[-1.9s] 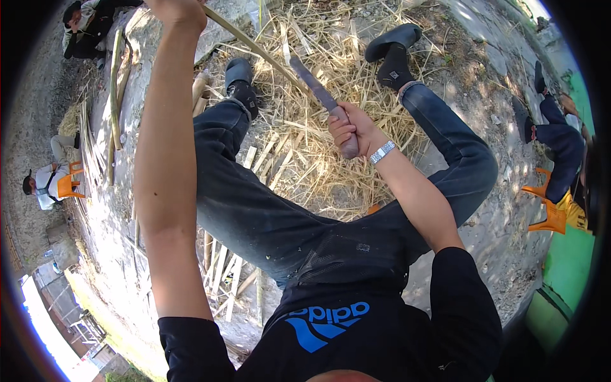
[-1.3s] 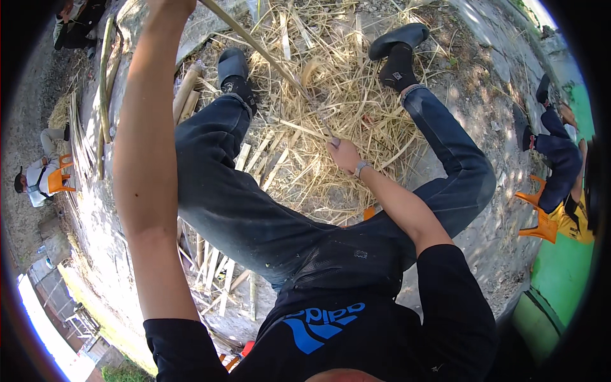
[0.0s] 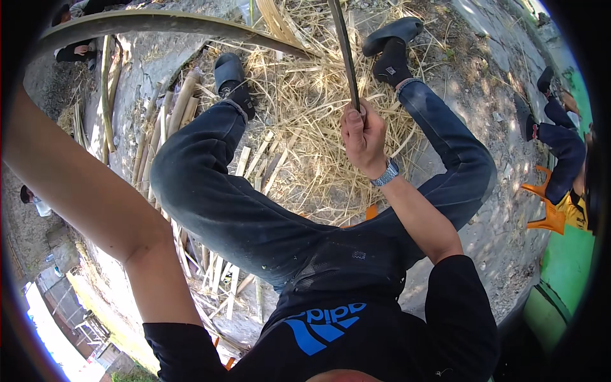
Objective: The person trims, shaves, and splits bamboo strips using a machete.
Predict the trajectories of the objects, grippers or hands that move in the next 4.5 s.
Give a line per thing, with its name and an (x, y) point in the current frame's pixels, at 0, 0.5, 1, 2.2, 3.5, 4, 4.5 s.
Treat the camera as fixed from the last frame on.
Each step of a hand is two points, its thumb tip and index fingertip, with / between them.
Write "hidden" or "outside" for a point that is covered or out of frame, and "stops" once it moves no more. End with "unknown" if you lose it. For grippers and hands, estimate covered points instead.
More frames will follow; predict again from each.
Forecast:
machete: (347, 59) (340, 79) (346, 48) (317, 98) (324, 44) (366, 38) (387, 42)
long bamboo strip: hidden hidden (220, 9) (234, 26) (151, 38) (178, 30) (219, 23)
right hand: (350, 108)/(345, 116) (343, 107)/(344, 131) (352, 89)/(350, 113) (325, 117)/(332, 128) (331, 77)/(335, 99) (364, 81)/(367, 91) (395, 93)/(389, 116)

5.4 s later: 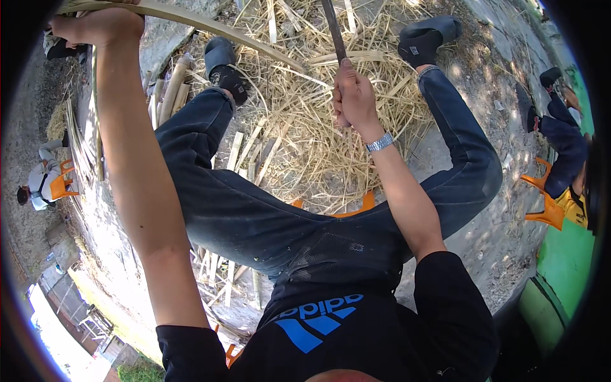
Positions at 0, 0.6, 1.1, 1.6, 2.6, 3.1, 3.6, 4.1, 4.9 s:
machete: (335, 33) (336, 44) (435, 5) (394, 11) (299, 0) (355, 26) (324, 23) outside outside
long bamboo strip: (186, 17) (121, 48) (124, 10) outside outside (103, 8) (72, 72) hidden (231, 48)
right hand: (344, 63)/(336, 93) (342, 86)/(338, 108) (448, 86)/(389, 109) (419, 97)/(392, 146) (328, 83)/(336, 126) (366, 77)/(360, 109) (343, 117)/(339, 139) (339, 9)/(318, 45) (307, 122)/(318, 91)

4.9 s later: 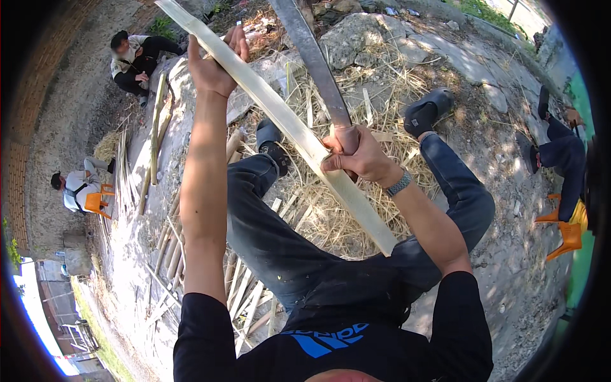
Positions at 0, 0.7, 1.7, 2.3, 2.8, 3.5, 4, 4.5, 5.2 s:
machete: (318, 69) (337, 114) (368, 117) (340, 143) (360, 132) (352, 114) (351, 114) (347, 111) (342, 120)
long bamboo strip: (284, 119) (258, 96) (275, 111) (279, 98) (275, 95) (239, 99) (250, 101) (258, 103) (253, 97)
left hand: (188, 36)/(239, 25) (250, 80)/(268, 100) (218, 73)/(246, 88) (236, 60)/(260, 77) (225, 64)/(253, 76) (214, 80)/(237, 96) (211, 78)/(237, 91) (211, 77)/(237, 89) (221, 78)/(246, 89)
right hand: (324, 164)/(332, 148) (350, 152)/(363, 173) (355, 140)/(350, 168) (349, 176)/(352, 194) (352, 168)/(346, 181) (361, 137)/(352, 159) (349, 136)/(342, 158) (350, 120)/(343, 145) (343, 149)/(339, 170)

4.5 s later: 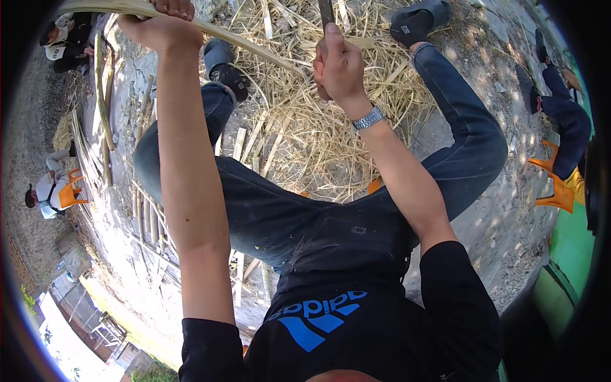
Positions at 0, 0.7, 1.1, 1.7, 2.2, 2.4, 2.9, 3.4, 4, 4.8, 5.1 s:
machete: (327, 13) (319, 26) (289, 23) (307, 80) (326, 93) (310, 40) (297, 47) (299, 39) (306, 26) (258, 18) (274, 50)
long bamboo strip: (191, 21) (181, 15) (173, 25) (207, 18) (195, 21) (205, 28) (171, 29) (193, 32) (184, 28) (111, 186) (200, 162)
left hand: (118, 13)/(158, 13) (130, 8)/(169, 8) (122, 19)/(164, 18) (138, 7)/(179, 8) (137, 13)/(177, 15) (127, 15)/(166, 18) (130, 21)/(163, 23) (118, 20)/(156, 19) (122, 22)/(161, 21) (91, 324)/(110, 329) (175, 250)/(173, 246)
right hand: (332, 25)/(322, 59) (324, 65)/(319, 92) (304, 53)/(307, 86) (317, 102)/(324, 125) (333, 107)/(336, 131) (322, 67)/(326, 96) (318, 91)/(323, 113) (304, 74)/(302, 100) (317, 59)/(313, 82) (329, 108)/(373, 118) (353, 126)/(394, 121)

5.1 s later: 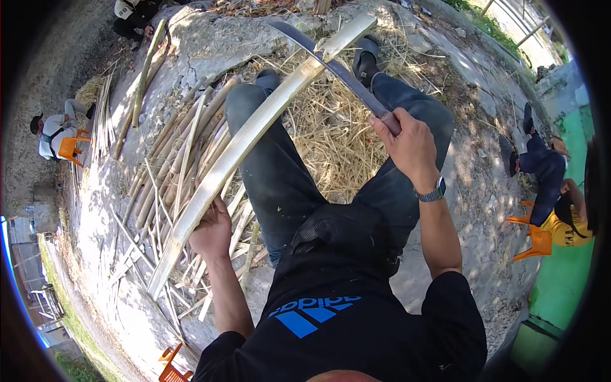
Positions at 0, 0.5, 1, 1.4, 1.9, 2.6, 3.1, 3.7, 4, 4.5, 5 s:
machete: (339, 72) (329, 74) (348, 95) (327, 109) (314, 90) (314, 103) (315, 100) (315, 114) (297, 107) (310, 86) (337, 62)
long bamboo strip: (248, 137) (280, 119) (301, 142) (299, 151) (298, 154) (300, 170) (297, 172) (296, 190) (289, 181) (287, 186) (284, 190)
left hand: (188, 205)/(191, 197) (257, 201)/(233, 199) (277, 198)/(267, 217) (274, 195)/(266, 215) (285, 190)/(279, 212) (268, 227)/(266, 242) (265, 233)/(264, 248) (262, 253)/(263, 267) (268, 239)/(268, 254) (262, 250)/(264, 264) (257, 252)/(259, 267)
right hand: (371, 120)/(393, 127) (360, 122)/(381, 128) (371, 142)/(390, 149) (354, 149)/(370, 157) (346, 120)/(363, 127) (349, 122)/(367, 124) (344, 127)/(360, 131) (355, 126)/(371, 124) (331, 126)/(349, 131) (339, 112)/(357, 118) (357, 86)/(370, 100)

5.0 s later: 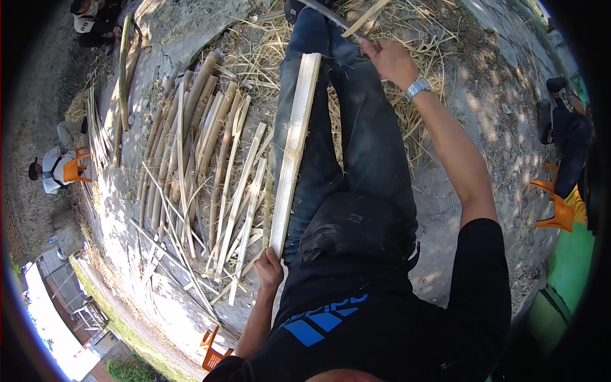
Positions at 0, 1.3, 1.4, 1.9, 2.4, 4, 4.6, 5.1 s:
machete: (329, 14) (267, 172) (288, 87) (263, 174) (293, 73) (458, 65) (418, 58) (250, 145)
long bamboo strip: (289, 172) (288, 160) (289, 169) (291, 161) (305, 175) (294, 165) (293, 165) (292, 174)
left hand: (269, 245)/(273, 258) (282, 167)/(295, 193) (282, 173)/(293, 199) (281, 166)/(294, 190) (295, 179)/(306, 205) (269, 225)/(277, 245) (272, 213)/(279, 233) (278, 197)/(287, 222)
right hand: (360, 41)/(379, 55) (320, 181)/(348, 169) (330, 125)/(357, 127) (314, 185)/(339, 171) (333, 113)/(359, 118) (467, 60)/(467, 63) (412, 88)/(414, 89) (322, 167)/(347, 151)

